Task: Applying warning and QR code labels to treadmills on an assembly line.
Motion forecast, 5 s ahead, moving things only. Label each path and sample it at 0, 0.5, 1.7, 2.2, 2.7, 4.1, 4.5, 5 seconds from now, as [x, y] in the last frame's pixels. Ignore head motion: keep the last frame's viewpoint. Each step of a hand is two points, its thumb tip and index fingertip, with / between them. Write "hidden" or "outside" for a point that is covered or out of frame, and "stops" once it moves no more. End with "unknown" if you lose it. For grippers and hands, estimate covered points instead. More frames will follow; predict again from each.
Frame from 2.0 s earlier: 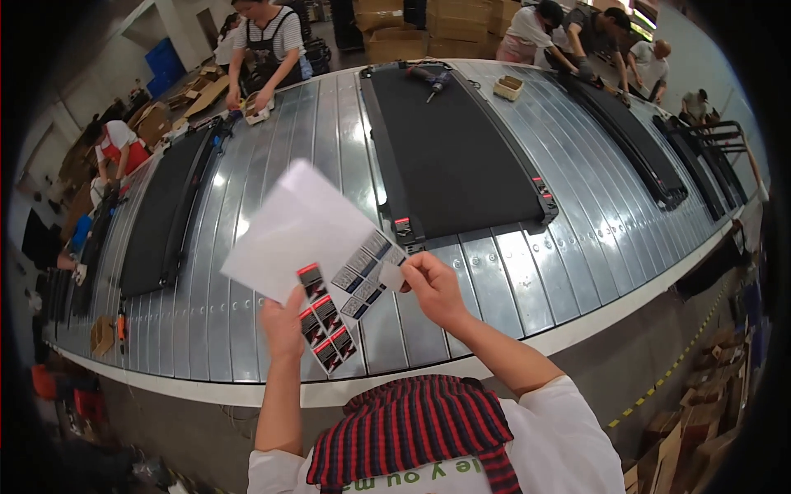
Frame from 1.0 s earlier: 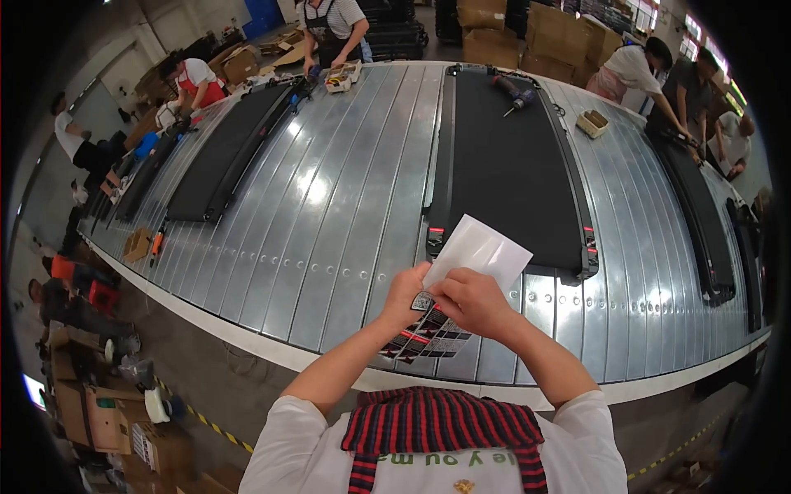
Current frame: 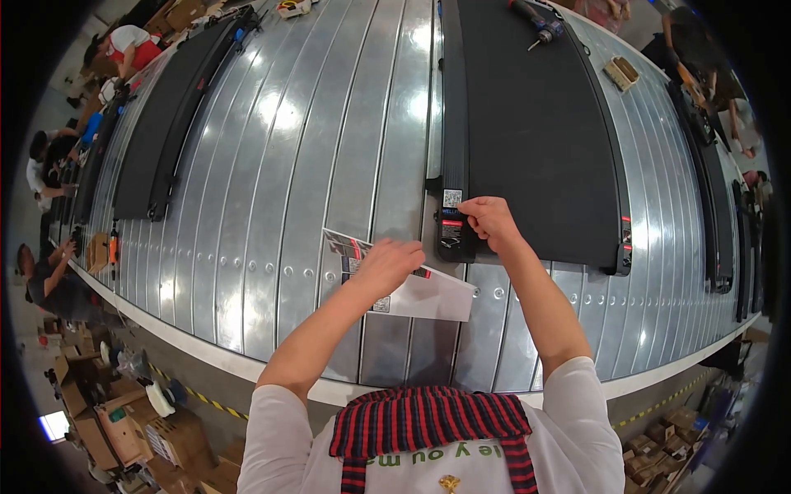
white backing sheets of labels: [398, 284] [410, 276] [419, 274] [408, 283] [389, 403] [261, 425] [276, 422] [266, 443]
blue and white QR code label: [452, 204] [453, 204] [451, 204] [448, 200] hidden [445, 269] stops
red and black warning label: [421, 273] [434, 266] [436, 262] hidden hidden [250, 427] [267, 424] [251, 440]
left hand: [411, 264]/[412, 262] [421, 258]/[425, 255] [431, 248]/[430, 248] [431, 264]/[430, 262] [373, 416]/[373, 402] [234, 444]/[244, 426] [248, 439]/[263, 423] [236, 450]/[251, 430]
right hand: [461, 206]/[465, 211] [462, 210]/[464, 215] [464, 213]/[464, 218] [462, 221]/[459, 200] [449, 214]/[456, 192] [317, 433]/[314, 425] [335, 437]/[330, 430] [382, 424]/[377, 422]

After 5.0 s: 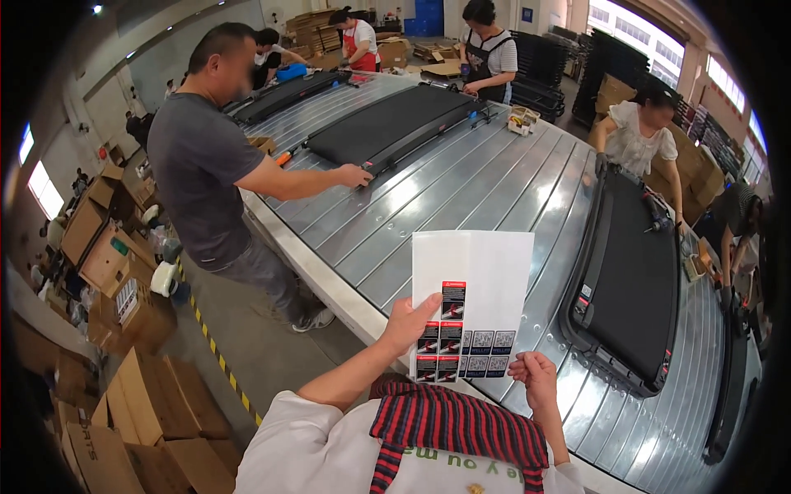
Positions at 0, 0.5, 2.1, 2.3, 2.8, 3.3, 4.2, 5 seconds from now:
white backing sheets of labels: [468, 306] [474, 318] [428, 313] [419, 296] [445, 332] [455, 307] [448, 244] [431, 227]
red and black warning label: [452, 300] [476, 319] hidden hidden hidden hidden [431, 248] [437, 237]
left hand: [438, 296]/[445, 300] [466, 318]/[466, 315] [425, 301]/[421, 301] [426, 284]/[423, 285] [419, 310]/[416, 309] [440, 317]/[438, 314] [420, 248]/[424, 252] [416, 221]/[427, 236]
right hand: [528, 354]/[518, 357] [518, 363]/[510, 369] [492, 355]/[484, 367] [495, 361]/[486, 369] [493, 357]/[488, 365] [476, 347]/[477, 361] [522, 297]/[512, 310] [441, 242]/[443, 240]

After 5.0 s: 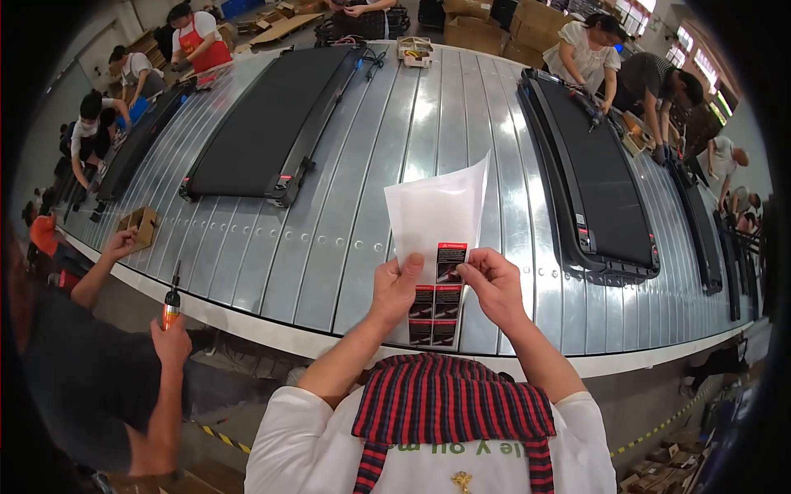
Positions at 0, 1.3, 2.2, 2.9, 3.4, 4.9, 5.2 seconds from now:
white backing sheets of labels: [436, 253] [521, 264] [463, 272] [422, 275] [444, 253] [447, 264] [446, 285]
red and black warning label: [451, 263] [521, 280] hidden [484, 256] [440, 267] [500, 175] [487, 210]
left hand: [418, 257]/[428, 261] [502, 262]/[492, 262] [468, 263]/[469, 263] [432, 267]/[428, 262] [448, 249]/[445, 249] [418, 273]/[417, 262] [420, 272]/[419, 264]
right hand: [462, 269]/[461, 265] [549, 253]/[554, 247] [491, 275]/[487, 272] [493, 258]/[489, 259] [467, 268]/[466, 259] [489, 246]/[494, 214] [482, 271]/[485, 244]

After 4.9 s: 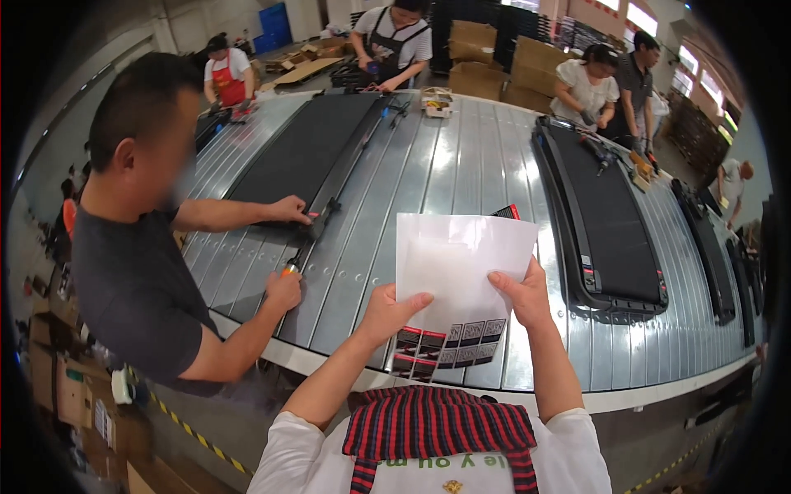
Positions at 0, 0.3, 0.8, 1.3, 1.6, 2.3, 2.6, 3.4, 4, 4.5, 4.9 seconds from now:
white backing sheets of labels: [457, 294] [456, 313] [473, 328] [443, 340] [446, 351] [441, 365] [455, 361] [438, 397] [474, 397] [549, 383] [533, 386]
red and black warning label: [506, 215] [494, 247] [491, 283] [459, 305] [453, 316] [464, 326] [501, 318] [487, 336] [511, 346] [592, 328] [563, 312]
left hand: [431, 300]/[431, 292] [433, 300]/[433, 294] [463, 338]/[463, 329] [424, 343]/[433, 332] [426, 358]/[434, 348] [411, 367]/[418, 362] [424, 367]/[431, 360] [402, 405]/[409, 393] [433, 404]/[441, 392] [513, 385]/[525, 377] [503, 393]/[516, 383]
right hand: [494, 278]/[500, 251] [488, 300]/[492, 277] [502, 341]/[504, 290] [488, 340]/[472, 310] [479, 350]/[464, 320] [480, 362]/[475, 333] [505, 351]/[507, 326] [506, 355]/[496, 344] [526, 373]/[522, 353] [597, 352]/[595, 337] [573, 328]/[567, 321]

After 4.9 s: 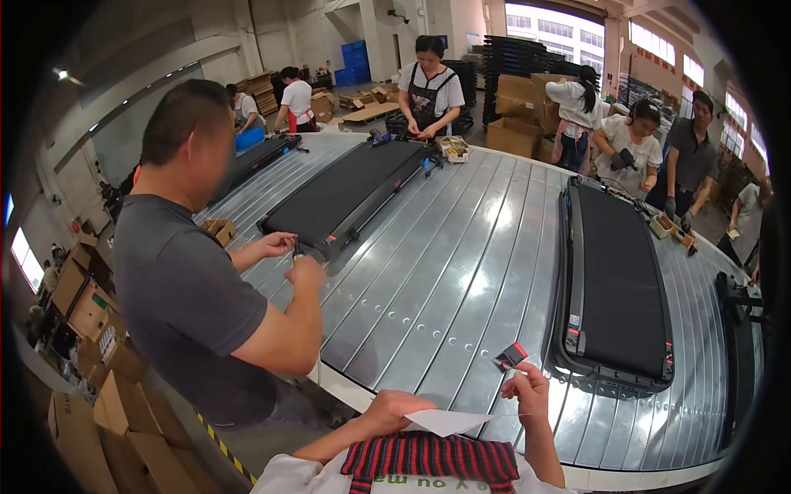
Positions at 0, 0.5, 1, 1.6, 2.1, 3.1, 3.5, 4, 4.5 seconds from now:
white backing sheets of labels: [455, 420] [457, 423] [451, 429] [444, 427] [439, 416] [422, 409] [413, 402] [406, 399] [396, 396]
red and black warning label: [510, 357] [504, 360] [491, 363] [476, 375] [465, 377] [451, 360] [435, 377] [437, 375] [412, 369]
left hand: [420, 414]/[433, 407] [425, 417]/[433, 408] [417, 423]/[427, 415] [408, 424]/[420, 415] [399, 422]/[413, 411] [381, 408]/[396, 401] [372, 405]/[388, 397] [367, 396]/[382, 392] [361, 395]/[376, 389]
right hand: [518, 375]/[515, 368] [510, 374]/[507, 370] [499, 375]/[496, 372] [484, 379]/[483, 383] [471, 379]/[473, 386] [455, 364]/[457, 369] [441, 379]/[444, 382] [443, 376]/[445, 380] [420, 371]/[422, 375]

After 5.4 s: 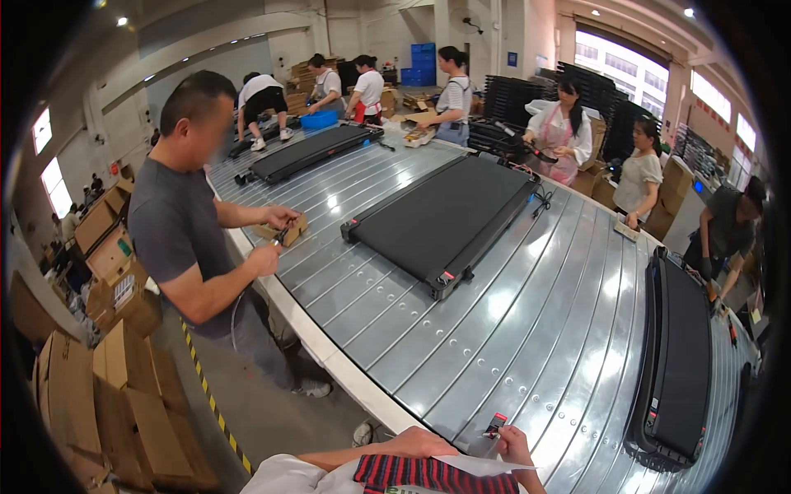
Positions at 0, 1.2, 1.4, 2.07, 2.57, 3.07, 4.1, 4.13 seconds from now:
white backing sheets of labels: [477, 464] [390, 316] [407, 294] [418, 288] [416, 290] [417, 292] [424, 302] [423, 302]
red and black warning label: [496, 426] [469, 304] [462, 281] [460, 279] [460, 280] [461, 276] [466, 284] [465, 282]
left hand: [438, 455]/[455, 453] [389, 308]/[394, 311] [408, 288]/[410, 291] [428, 281]/[429, 283] [427, 284]/[429, 283] [432, 285]/[435, 286] [439, 295]/[442, 297] [437, 295]/[440, 297]
right hand: [500, 429]/[501, 433] [474, 307]/[472, 310] [467, 283]/[466, 287] [463, 279]/[463, 282] [464, 280]/[464, 283] [465, 281]/[464, 284] [469, 291]/[475, 294] [468, 290]/[474, 292]

